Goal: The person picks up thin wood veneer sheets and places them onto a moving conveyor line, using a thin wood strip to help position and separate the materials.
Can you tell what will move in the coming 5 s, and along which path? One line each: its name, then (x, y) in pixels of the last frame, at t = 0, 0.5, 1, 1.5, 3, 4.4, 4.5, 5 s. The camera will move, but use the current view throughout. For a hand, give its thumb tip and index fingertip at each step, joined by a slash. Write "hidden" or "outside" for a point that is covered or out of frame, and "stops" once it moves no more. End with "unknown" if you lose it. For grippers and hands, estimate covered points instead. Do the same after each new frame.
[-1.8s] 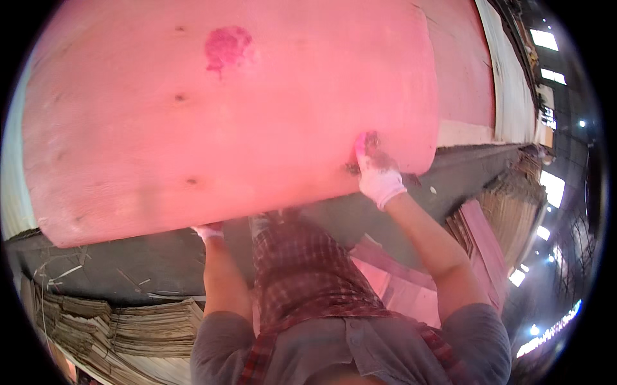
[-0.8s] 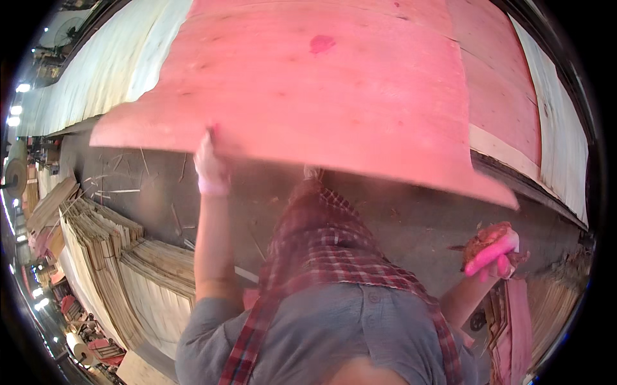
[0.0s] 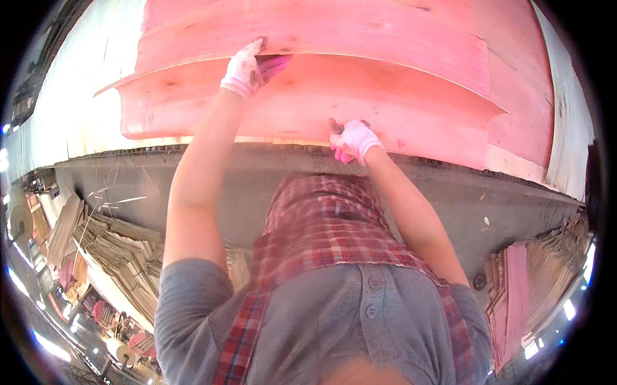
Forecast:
large pink veneer sheet with magenta stain: (313, 24) (323, 43) (339, 45) (338, 62) (302, 46) stops
narrow pink veneer sheet: (304, 104) (304, 104) (304, 104) (304, 104) (252, 241) (74, 173) (77, 163) (84, 131)
small dark veneer knife: (339, 128) (431, 147) (500, 176) (465, 189) (350, 271) (217, 172) (210, 168) (163, 159)
left hand: (262, 39)/(267, 42) (253, 62)/(259, 61) (244, 66)/(247, 64) (241, 124)/(243, 111) (211, 237)/(214, 233) (63, 213)/(64, 209) (63, 201)/(65, 198) (63, 151)/(64, 150)
right hand: (331, 138)/(337, 148) (419, 140)/(412, 133) (509, 169)/(510, 159) (482, 180)/(476, 167) (357, 264)/(358, 261) (208, 159)/(213, 162) (200, 154)/(205, 155) (159, 156)/(165, 153)

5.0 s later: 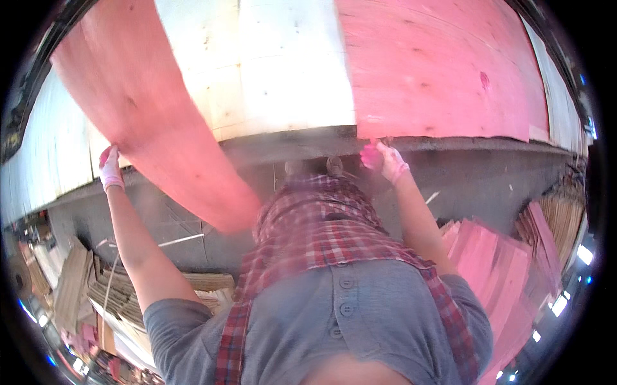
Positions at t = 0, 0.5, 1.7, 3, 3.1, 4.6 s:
large pink veneer sheet with magenta stain: (448, 72) (447, 85) (442, 86) (432, 96) (432, 96) (444, 73)
narrow pink veneer sheet: (149, 120) (234, 107) stops
small dark veneer knife: (379, 147) (384, 153) (385, 139) (385, 134) (386, 134) hidden
left hand: (114, 142)/(111, 143) (322, 118)/(305, 82) (364, 132)/(360, 129) (365, 137)/(353, 132) (365, 137)/(352, 132) (353, 142)/(348, 124)
right hand: (380, 142)/(371, 142) (382, 135)/(378, 133) (376, 124)/(375, 125) (377, 126)/(372, 132) (378, 126)/(372, 132) (395, 145)/(391, 150)

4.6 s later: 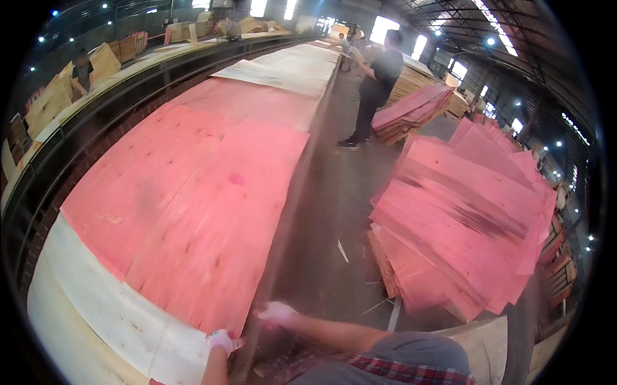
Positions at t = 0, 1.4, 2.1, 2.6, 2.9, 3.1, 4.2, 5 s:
large pink veneer sheet with magenta stain: (220, 212) (214, 220) (217, 230) (221, 247) (217, 254) (210, 255) (227, 232) (223, 233)
small dark veneer knife: hidden hidden (234, 308) (267, 335) (250, 342) (258, 336) (306, 292) hidden
left hand: (244, 342)/(229, 336) (231, 343)/(228, 349) (231, 336)/(224, 342) (220, 320)/(228, 341) (223, 321)/(225, 339) (221, 321)/(226, 340) (197, 341)/(225, 340) (254, 288)/(255, 291)
right hand: (256, 315)/(262, 316) (239, 297)/(236, 295) (240, 312)/(248, 311) (249, 331)/(248, 334) (235, 339)/(237, 337) (242, 342)/(243, 340) (301, 285)/(292, 294) (254, 279)/(261, 276)

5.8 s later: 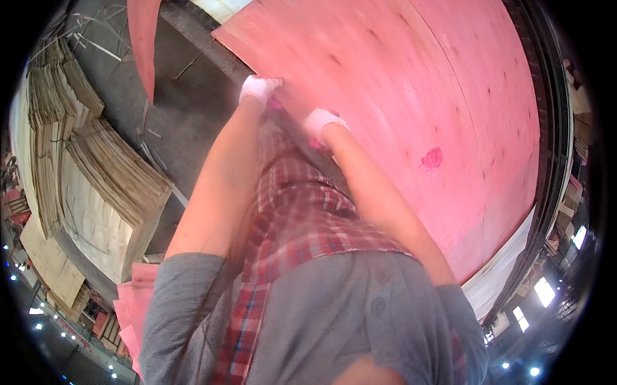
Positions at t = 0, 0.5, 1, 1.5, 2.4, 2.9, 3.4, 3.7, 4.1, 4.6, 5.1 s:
large pink veneer sheet with magenta stain: (386, 106) (398, 122) (395, 109) stops
small dark veneer knife: hidden hidden (339, 118) (338, 122) (328, 122) (326, 118) (324, 117) (324, 118) (299, 89) (298, 91) (295, 91)
left hand: (282, 77)/(277, 81) (273, 71)/(268, 73) (309, 113)/(308, 112) (318, 110)/(310, 112) (303, 107)/(299, 111) (302, 111)/(304, 118) (309, 104)/(302, 108) (300, 104)/(298, 108) (298, 108)/(298, 111) (301, 110)/(303, 111) (286, 78)/(292, 93)
right hand: (312, 134)/(314, 142) (343, 168)/(348, 181) (334, 127)/(339, 140) (336, 131)/(342, 132) (326, 130)/(334, 129) (325, 126)/(333, 128) (323, 123)/(333, 131) (323, 123)/(332, 127) (298, 96)/(309, 96) (301, 104)/(309, 101) (298, 102)/(305, 98)

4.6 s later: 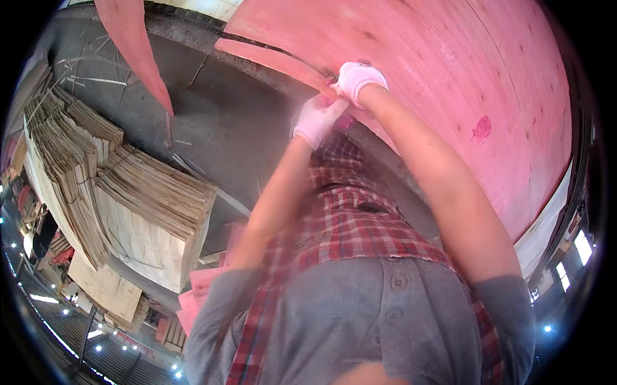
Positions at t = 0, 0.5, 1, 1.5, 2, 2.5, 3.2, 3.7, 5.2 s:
thin pink veneer strip: (326, 89) (324, 91) (312, 120) (358, 109) (404, 310) (405, 357) (526, 244) (162, 104) hidden
small dark veneer knife: (335, 77) (331, 77) (332, 75) (456, 190) (495, 233) (511, 241) (528, 250) (184, 100) hidden
left hand: (344, 99)/(345, 99) (319, 66)/(329, 80) (313, 102)/(328, 102) (318, 95)/(324, 76) (443, 136)/(443, 120) (364, 128)/(390, 91) (449, 134)/(455, 111) (220, 196)/(224, 177) (63, 124)/(60, 144)
right hand: (341, 91)/(348, 85) (338, 89)/(344, 83) (327, 87)/(346, 87) (449, 186)/(459, 173) (502, 221)/(500, 227) (381, 372)/(380, 379) (540, 265)/(542, 243) (176, 132)/(180, 101) unknown

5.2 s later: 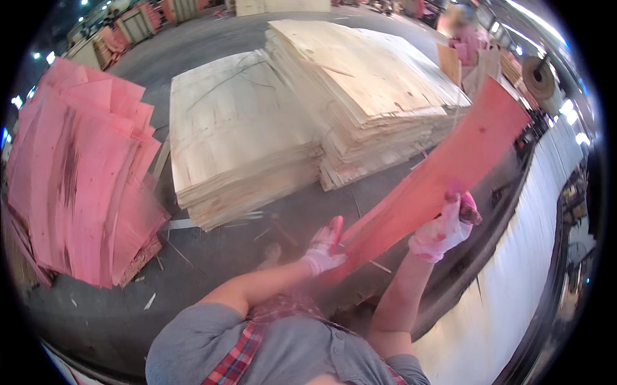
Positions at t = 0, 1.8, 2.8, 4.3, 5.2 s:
narrow pink veneer sheet: (434, 183) (428, 65) (387, 100) hidden hidden
thin pink veneer strip: hidden (377, 35) (349, 46) hidden hidden
small dark veneer knife: (465, 210) (534, 93) (487, 173) (312, 182) (125, 221)
left hand: (348, 248)/(340, 220) (389, 55)/(391, 55) (368, 55)/(357, 52) (298, 256)/(281, 265) (147, 326)/(153, 340)
right hand: (451, 195)/(462, 185) (543, 58)/(540, 56) (485, 164)/(483, 167) (285, 158)/(280, 174) (111, 203)/(114, 213)

